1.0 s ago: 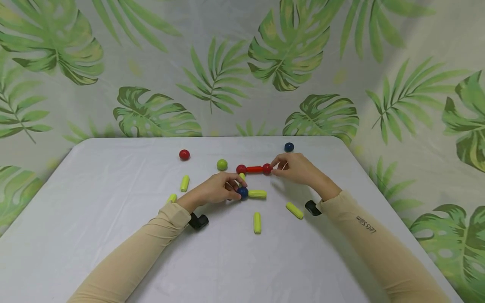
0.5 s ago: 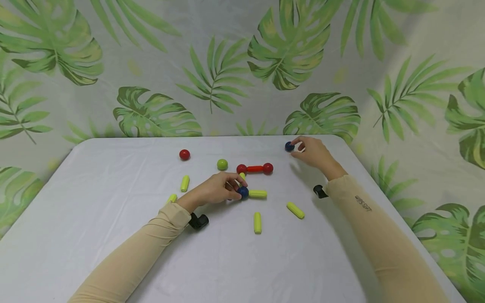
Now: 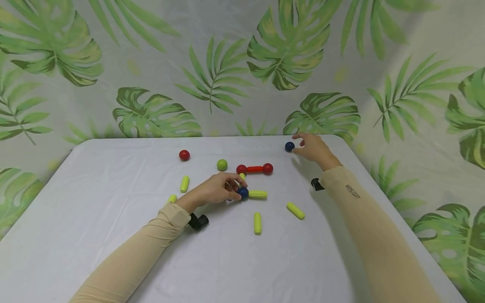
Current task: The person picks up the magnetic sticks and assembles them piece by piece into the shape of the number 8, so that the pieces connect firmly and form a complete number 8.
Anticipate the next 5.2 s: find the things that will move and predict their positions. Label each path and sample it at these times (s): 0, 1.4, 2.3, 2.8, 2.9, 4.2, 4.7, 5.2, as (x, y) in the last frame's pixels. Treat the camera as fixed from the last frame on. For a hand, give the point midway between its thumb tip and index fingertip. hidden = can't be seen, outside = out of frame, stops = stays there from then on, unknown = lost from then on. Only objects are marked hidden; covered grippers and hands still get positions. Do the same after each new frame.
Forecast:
blue magnetic ball: (289, 146) (289, 148) (293, 155) (288, 168) (286, 171) (272, 193) stops
left hand: (247, 192) (247, 192) (247, 192) (247, 192) (247, 192) (247, 192) (247, 182) (247, 174)
right hand: (295, 144) (289, 147) (293, 155) (289, 169) (288, 171) (275, 194) stops

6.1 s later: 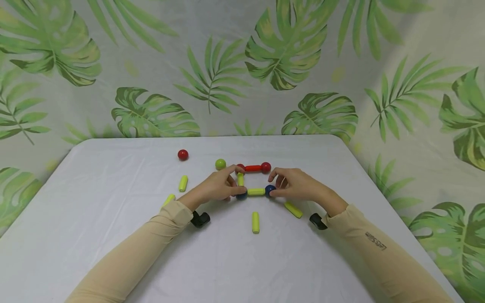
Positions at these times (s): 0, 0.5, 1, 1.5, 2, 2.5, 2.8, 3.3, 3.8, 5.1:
yellow-green magnetic stick: (255, 222) (255, 222) (255, 222) (255, 222) (255, 221) (254, 220) (254, 220) (257, 205) (263, 190) (271, 175)
left hand: (248, 181) (247, 188) stops
right hand: (273, 188) (267, 190) (256, 206) (253, 217) (253, 220) (254, 219) (256, 218) (261, 203) (265, 189) (274, 173)

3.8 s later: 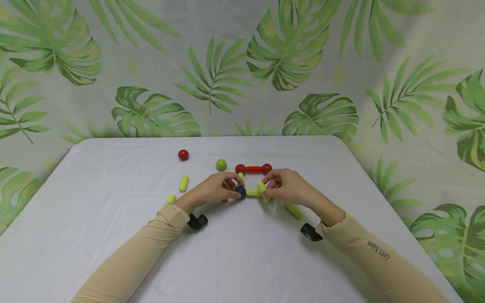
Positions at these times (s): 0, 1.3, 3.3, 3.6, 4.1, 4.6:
yellow-green magnetic stick: (264, 191) (272, 175) (268, 179) stops
right hand: (267, 189) (275, 174) (273, 178) stops

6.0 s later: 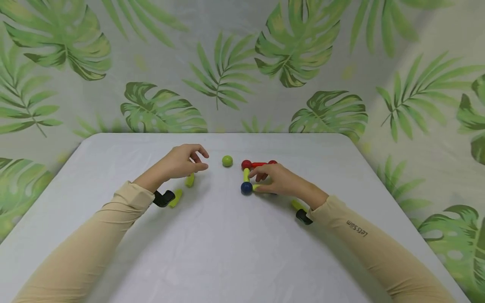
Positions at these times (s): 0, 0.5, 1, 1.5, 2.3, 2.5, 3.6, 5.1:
yellow-green magnetic stick: (190, 179) (190, 179) (190, 180) (191, 179) (192, 180) (194, 178) (223, 190) (248, 196)
left hand: (212, 163) (196, 170) (195, 177) (195, 179) (196, 180) (198, 179) (226, 191) (251, 196)

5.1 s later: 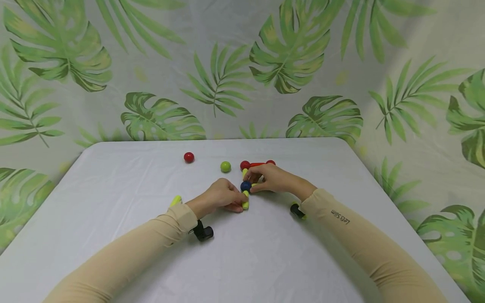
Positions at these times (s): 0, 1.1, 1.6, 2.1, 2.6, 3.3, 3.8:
left hand: (249, 200) (250, 201) (249, 200) (245, 195) (233, 182) (225, 164) (229, 163)

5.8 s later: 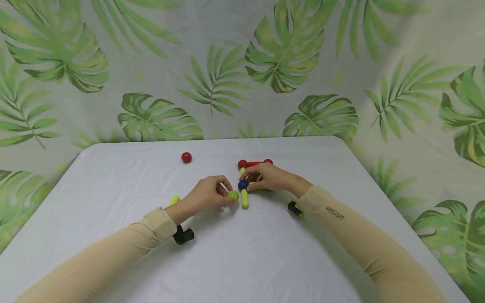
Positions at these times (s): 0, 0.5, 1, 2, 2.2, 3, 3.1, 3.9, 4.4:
green magnetic ball: (233, 196) (242, 213) stops
left hand: (236, 196) (245, 214) (247, 212) (248, 212) (249, 211) (248, 215) stops
right hand: (248, 185) (247, 185) (247, 185) (248, 185) (248, 185) (227, 172) (219, 171) (175, 195) (176, 202)

